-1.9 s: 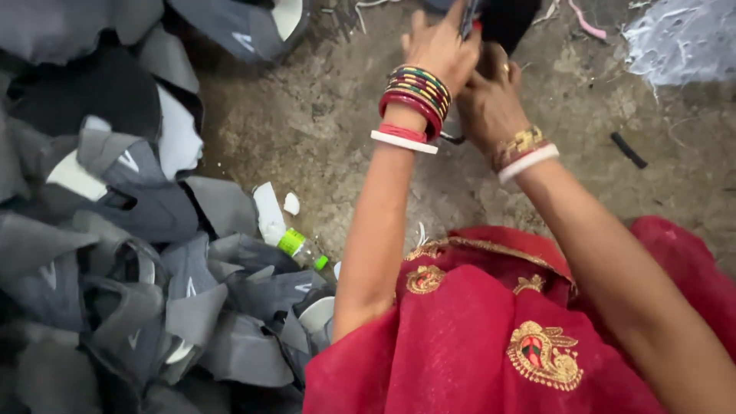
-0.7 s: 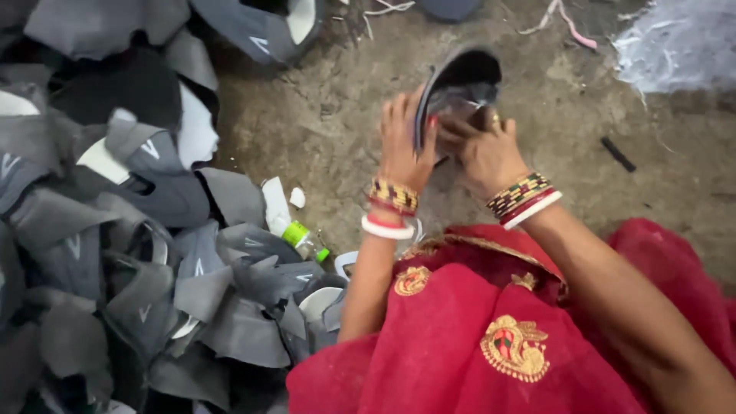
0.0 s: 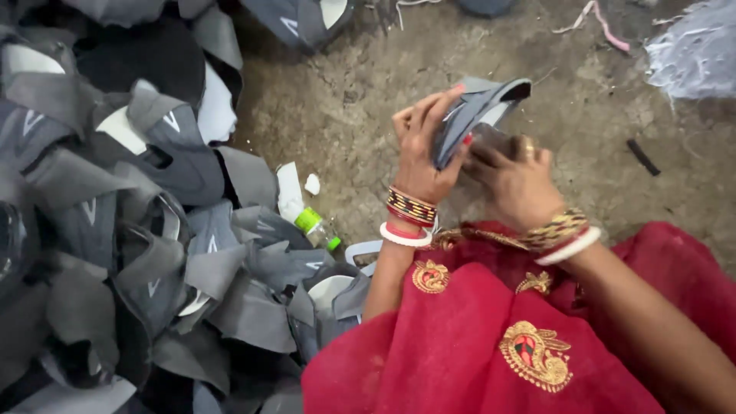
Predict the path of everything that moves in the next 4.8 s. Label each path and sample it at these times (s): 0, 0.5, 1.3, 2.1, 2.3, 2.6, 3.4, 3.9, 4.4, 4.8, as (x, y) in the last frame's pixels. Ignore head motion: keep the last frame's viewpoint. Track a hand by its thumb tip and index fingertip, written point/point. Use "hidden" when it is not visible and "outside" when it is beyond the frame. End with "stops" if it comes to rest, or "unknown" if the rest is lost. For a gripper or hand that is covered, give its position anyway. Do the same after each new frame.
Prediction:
grey shoe upper with white logo: (477, 113) (455, 110) (408, 124) (423, 121) (420, 121) (408, 123) (406, 124) (410, 117) (407, 123) (407, 108)
brown block with white face: (492, 140) (472, 102) (439, 40) (688, 26) (591, 44) (466, 66) (472, 71) (452, 52) (388, 85) (411, 114)
left hand: (465, 132)/(458, 87) (404, 145)/(394, 135) (437, 177)/(430, 133) (427, 170)/(426, 134) (423, 168)/(423, 134) (420, 161)/(422, 134) (406, 156)/(402, 127) (392, 128)/(390, 137) (389, 138)/(393, 122) (387, 139)/(386, 125)

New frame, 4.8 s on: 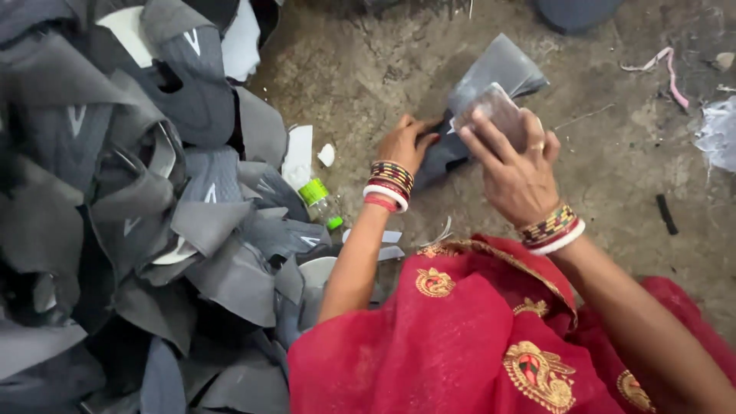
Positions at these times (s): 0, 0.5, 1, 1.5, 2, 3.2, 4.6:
brown block with white face: (490, 117) (673, 39) outside outside outside stops
grey shoe upper with white logo: outside outside outside outside (487, 31) (505, 120) (524, 123)
left hand: (435, 132)/(438, 117) (435, 128)/(422, 121) outside outside outside/(464, 9) (473, 117)/(478, 107) (493, 115)/(504, 93)
right hand: (488, 158)/(463, 128) (634, 78)/(647, 23) (707, 152)/outside (717, 172)/(722, 167) (498, 113)/(518, 85) (522, 170)/(517, 157) (516, 147)/(525, 123)

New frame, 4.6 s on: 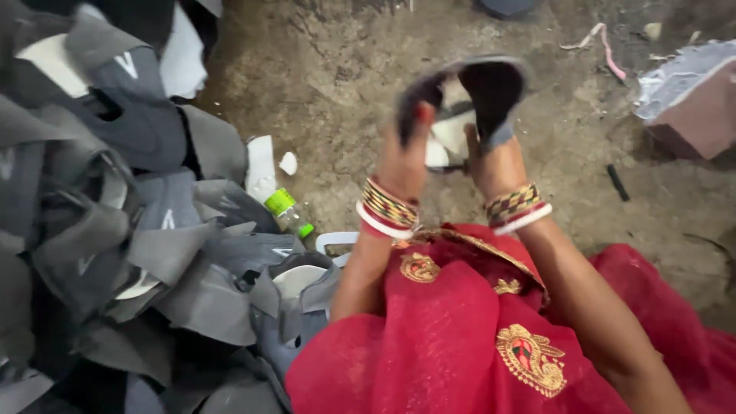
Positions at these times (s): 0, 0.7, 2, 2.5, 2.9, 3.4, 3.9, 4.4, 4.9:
brown block with white face: (696, 113) outside hidden (713, 81) (531, 108) (477, 84) (466, 107) (400, 90) (416, 98)
grey shoe upper with white logo: (462, 109) (423, 75) (429, 59) (468, 55) (473, 50) (478, 58) (459, 79) (412, 71) (430, 74)
left hand: (427, 107)/(437, 82) (402, 70)/(419, 62) (379, 69)/(389, 57) (422, 50)/(450, 53) (425, 45)/(446, 42) (453, 89)/(450, 58) (405, 120)/(408, 89) (388, 113)/(380, 98) (396, 110)/(387, 97)
right hand: (463, 133)/(469, 108) (611, 80)/(704, 46) outside (670, 110)/(689, 72) (565, 113)/(556, 69) (456, 110)/(452, 80) (461, 108)/(456, 88) (417, 111)/(393, 75) (443, 139)/(417, 99)

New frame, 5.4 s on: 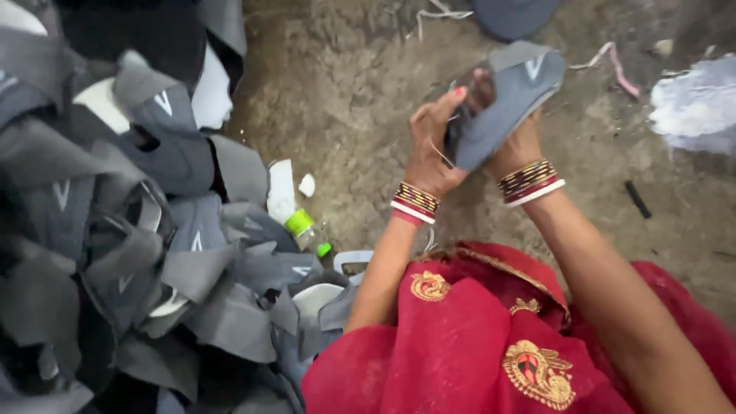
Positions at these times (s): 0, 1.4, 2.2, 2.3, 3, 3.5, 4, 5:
brown block with white face: (483, 90) (485, 91) (549, 3) (509, 8) (486, 49) (490, 46) (470, 51) (444, 92)
grey shoe upper with white logo: (504, 101) (512, 39) (439, 116) (430, 125) (426, 123) (429, 120) (416, 122) (411, 121)
left hand: (469, 135)/(447, 92) (489, 52)/(482, 17) (387, 167)/(381, 145) (381, 172)/(373, 149) (442, 138)/(454, 116) (442, 142)/(452, 127) (465, 170)/(442, 123) (431, 155)/(429, 123)
right hand: (473, 124)/(466, 88) (466, 132)/(451, 113) outside outside (516, 34)/(470, 34) (524, 32)/(474, 30) (498, 31)/(464, 30) (452, 133)/(427, 108)

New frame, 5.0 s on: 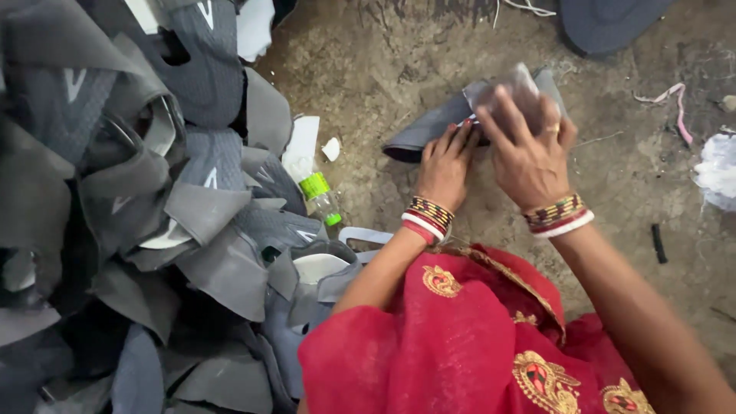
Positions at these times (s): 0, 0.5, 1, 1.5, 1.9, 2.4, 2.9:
brown block with white face: (506, 101) (577, 81) (611, 116) outside (514, 73) (514, 89) (504, 102)
grey shoe upper with white logo: (458, 121) (481, 121) (483, 122) (524, 107) (479, 126) (476, 130) (486, 131)
left hand: (468, 161)/(476, 127) (467, 154)/(480, 134) (470, 148)/(478, 123) (476, 134)/(469, 122) (457, 126)/(456, 104) (447, 146)/(464, 123) (458, 156)/(464, 125)
right hand: (499, 146)/(483, 112) (566, 111)/(569, 65) (565, 146)/(583, 112) (689, 153)/outside (508, 116)/(492, 86) (502, 134)/(478, 101) (499, 145)/(477, 118)

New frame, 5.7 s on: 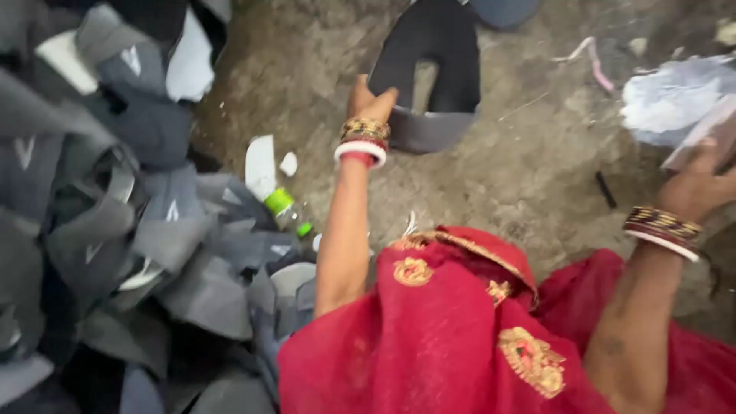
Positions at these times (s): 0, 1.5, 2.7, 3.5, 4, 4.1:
brown block with white face: (707, 138) (453, 118) (437, 102) (420, 115) (451, 109) (470, 103)
grey shoe upper with white logo: (428, 78) (462, 70) (408, 98) (396, 91) (441, 83) (467, 76)
left hand: (395, 86)/(362, 74) (440, 77)/(448, 63) (383, 123)/(378, 107) (380, 117)/(372, 101) (401, 116)/(375, 91) (415, 118)/(396, 87)
right hand: (701, 159)/outside (459, 140)/(450, 109) (436, 123)/(419, 89) (421, 151)/(400, 116) (450, 146)/(434, 113) (462, 136)/(447, 94)

